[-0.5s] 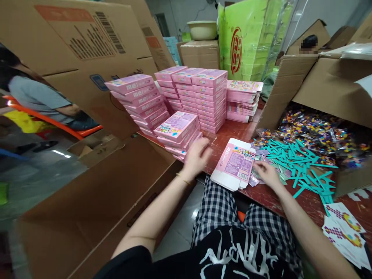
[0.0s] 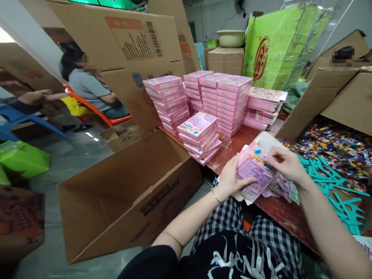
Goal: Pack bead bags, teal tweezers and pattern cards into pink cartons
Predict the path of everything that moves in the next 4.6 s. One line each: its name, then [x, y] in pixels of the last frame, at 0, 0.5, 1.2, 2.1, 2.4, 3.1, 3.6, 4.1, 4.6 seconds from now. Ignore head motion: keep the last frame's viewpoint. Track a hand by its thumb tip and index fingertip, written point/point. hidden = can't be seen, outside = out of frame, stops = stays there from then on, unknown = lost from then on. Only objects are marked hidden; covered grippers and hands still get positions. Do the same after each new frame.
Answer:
pink printed carton: [256, 168] [270, 232] [273, 235] [283, 255] [268, 216] [245, 172] [239, 170] [242, 163] [242, 163]
clear bag of colorful beads: hidden hidden hidden hidden hidden hidden [326, 153] [296, 172] [301, 221]
left hand: [258, 181]/[244, 156] [273, 214]/[269, 198] [277, 197]/[273, 196] [272, 238]/[281, 219] [271, 226]/[266, 198] [254, 167]/[242, 156] [245, 162]/[236, 151] [278, 176]/[276, 173] [310, 220]/[297, 211]
right hand: [263, 159]/[268, 162] [296, 206]/[298, 195] [299, 209]/[292, 205] [313, 244]/[294, 243] [297, 191]/[294, 188] [298, 156]/[296, 159] [316, 143]/[315, 145] [303, 178]/[300, 183] outside

